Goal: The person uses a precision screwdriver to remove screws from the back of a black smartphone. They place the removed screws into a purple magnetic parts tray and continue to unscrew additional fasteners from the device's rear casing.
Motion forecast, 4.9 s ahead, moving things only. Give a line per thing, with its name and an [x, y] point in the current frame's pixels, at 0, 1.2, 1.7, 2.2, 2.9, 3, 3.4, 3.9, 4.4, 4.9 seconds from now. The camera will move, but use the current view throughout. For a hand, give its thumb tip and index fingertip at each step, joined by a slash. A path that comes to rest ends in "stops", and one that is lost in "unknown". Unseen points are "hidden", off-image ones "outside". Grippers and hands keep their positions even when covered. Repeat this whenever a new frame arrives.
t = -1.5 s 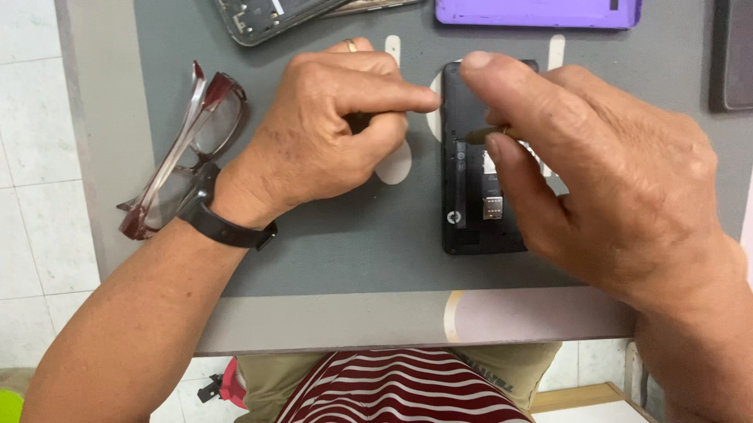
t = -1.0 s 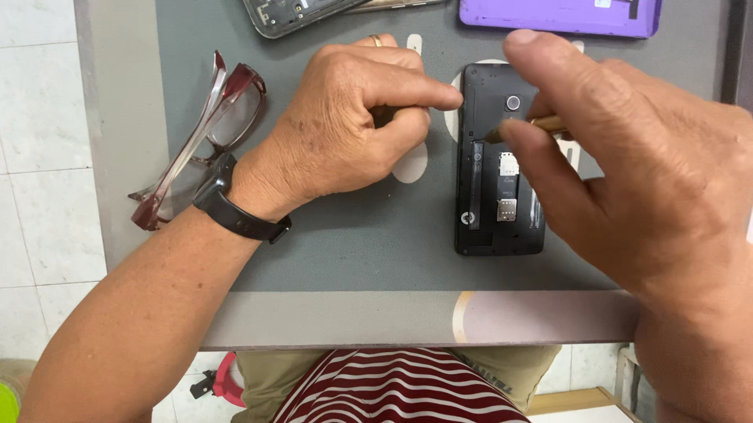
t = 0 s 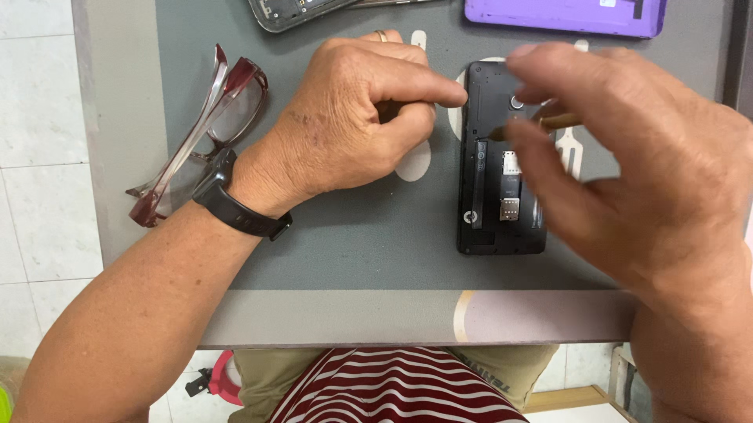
gold precision screwdriver: [551, 122] outside outside outside outside outside outside outside outside outside
left hand: [419, 101]/[462, 108] [452, 106]/[470, 113] [557, 48]/outside [590, 7]/[563, 11] [471, 59]/[471, 54] [461, 93]/[458, 98] [462, 100]/[457, 106] [463, 98]/[455, 106] [463, 92]/[447, 112] [490, 51]/[501, 9]
right hand: [543, 108]/[521, 65] outside outside outside outside outside outside outside outside outside

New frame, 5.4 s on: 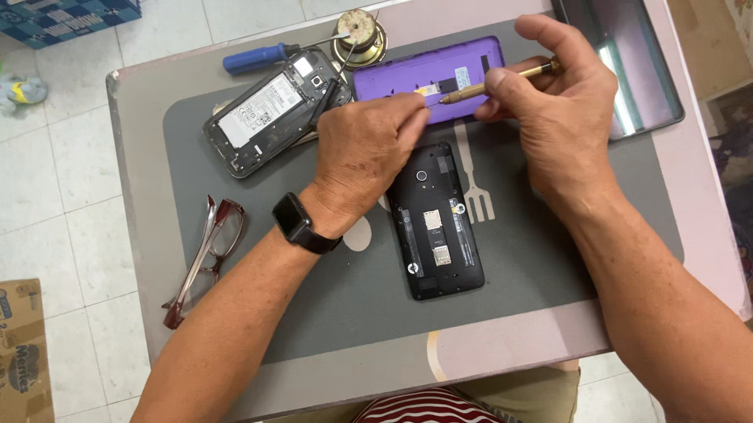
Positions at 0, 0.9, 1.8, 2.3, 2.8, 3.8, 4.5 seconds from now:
gold precision screwdriver: [489, 86] [485, 78] [454, 182] [450, 181] [444, 181] [462, 178] [465, 175]
left hand: [426, 111]/[417, 111] [369, 164]/[367, 175] [368, 196]/[373, 188] [369, 198]/[374, 191] [368, 200]/[371, 193] [372, 205]/[375, 203] [375, 205]/[376, 202]
right hand: [493, 76]/[515, 27] [488, 69]/[512, 22] [456, 167]/[460, 114] [454, 167]/[451, 116] [449, 162]/[444, 121] [464, 165]/[479, 115] [467, 163]/[480, 113]

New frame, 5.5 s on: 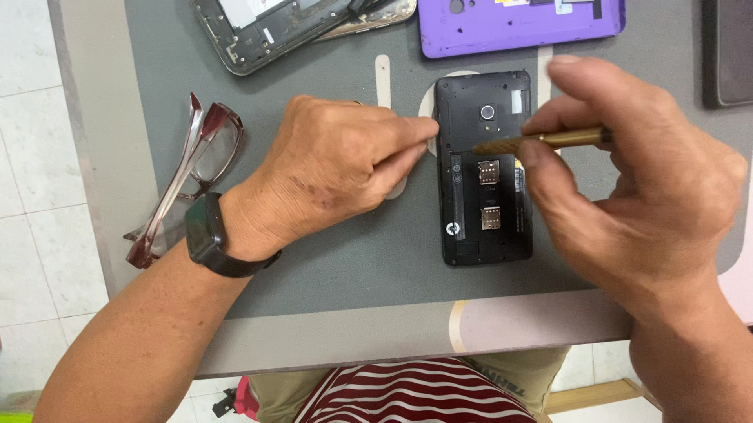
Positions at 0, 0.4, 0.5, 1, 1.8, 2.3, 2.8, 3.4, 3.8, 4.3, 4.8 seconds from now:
gold precision screwdriver: [532, 142] [461, 155] [470, 149] [465, 152] [470, 159] [525, 137] [501, 149] [591, 105] outside outside outside
left hand: [420, 142]/[431, 133] [412, 131]/[429, 127] [413, 131]/[430, 123] [412, 130]/[420, 132] [398, 133]/[443, 128] [409, 148]/[446, 129] [405, 143]/[444, 132] [397, 132]/[444, 139] [390, 122]/[441, 139] [356, 128]/[433, 139] [366, 132]/[435, 139]
right hand: [542, 131]/[563, 70] [493, 127]/[442, 109] [486, 132]/[432, 106] [481, 129]/[447, 97] [496, 141]/[469, 107] [481, 119]/[478, 88] [487, 145]/[471, 96] [568, 98]/[619, 32] outside outside outside

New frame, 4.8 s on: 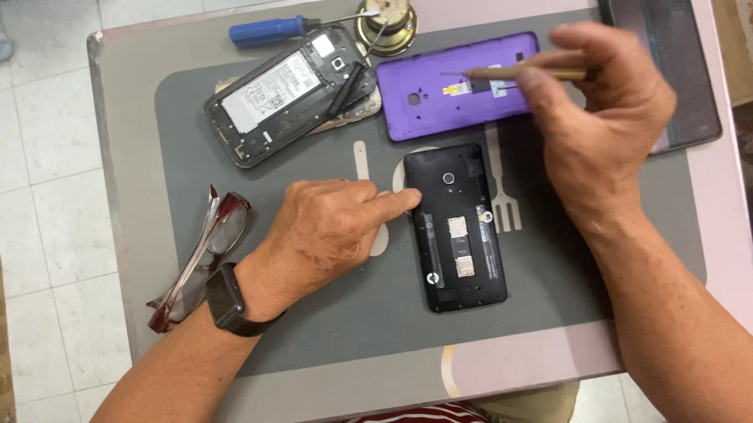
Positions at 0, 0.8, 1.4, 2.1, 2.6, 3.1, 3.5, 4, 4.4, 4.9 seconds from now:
gold precision screwdriver: [520, 73] [501, 85] [569, 111] [598, 229] [570, 204] [561, 204] [559, 206] [559, 205] [562, 207] [577, 207]
left hand: [353, 199]/[411, 201] [354, 204]/[409, 200] [347, 201]/[407, 196] [365, 189]/[410, 190] [433, 215]/[457, 207] [457, 240]/[474, 228] [457, 238]/[474, 226] [468, 224]/[487, 196] [469, 223]/[487, 193] [465, 214]/[484, 192]
right hand: [524, 67]/[560, 37] [505, 80]/[528, 54] [588, 94]/[603, 83] [613, 225]/[640, 207] [576, 198]/[601, 187] [568, 198]/[590, 189] [565, 199]/[586, 190] [565, 199]/[584, 191] [569, 198]/[589, 191] [584, 196]/[609, 177]

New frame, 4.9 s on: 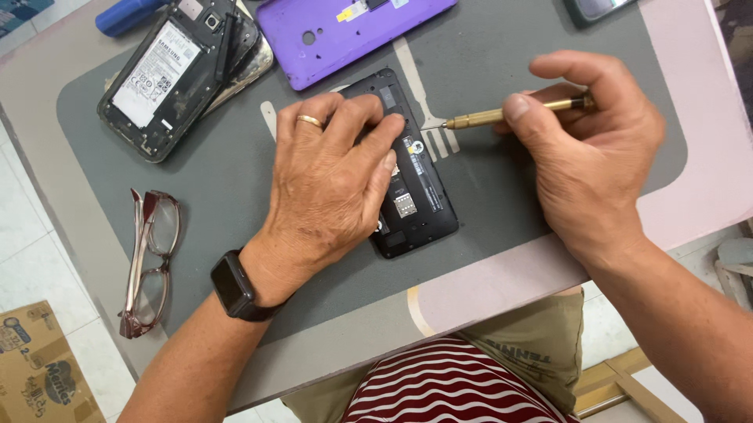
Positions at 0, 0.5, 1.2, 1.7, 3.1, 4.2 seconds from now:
gold precision screwdriver: [508, 113] [493, 111] [488, 109] [456, 96] [413, 101] hidden
left hand: [385, 154]/[397, 125] [379, 153]/[387, 127] [364, 150]/[370, 135] [314, 128]/[321, 112] [326, 134]/[326, 136] [373, 159]/[369, 146]
right hand: [512, 97]/[534, 67] [496, 94]/[517, 64] [490, 98]/[508, 55] [468, 91]/[449, 34] [410, 100]/[364, 64] [413, 84]/[379, 68]

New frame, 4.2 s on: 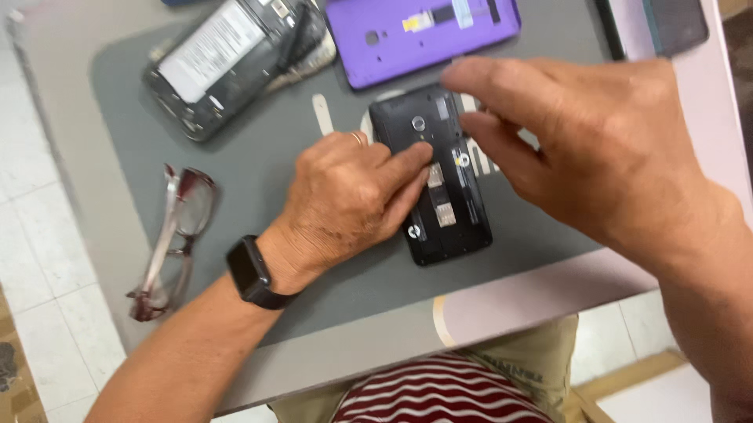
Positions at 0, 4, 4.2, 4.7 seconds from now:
gold precision screwdriver: hidden [676, 77] [629, 4] [513, 39]
left hand: [424, 166]/[423, 153] [396, 229]/[396, 226] [404, 233]/[403, 220] [405, 228]/[399, 222]
right hand: [483, 101]/[458, 81] [719, 114]/[681, 142] [699, 9]/[639, 23] [512, 26]/outside

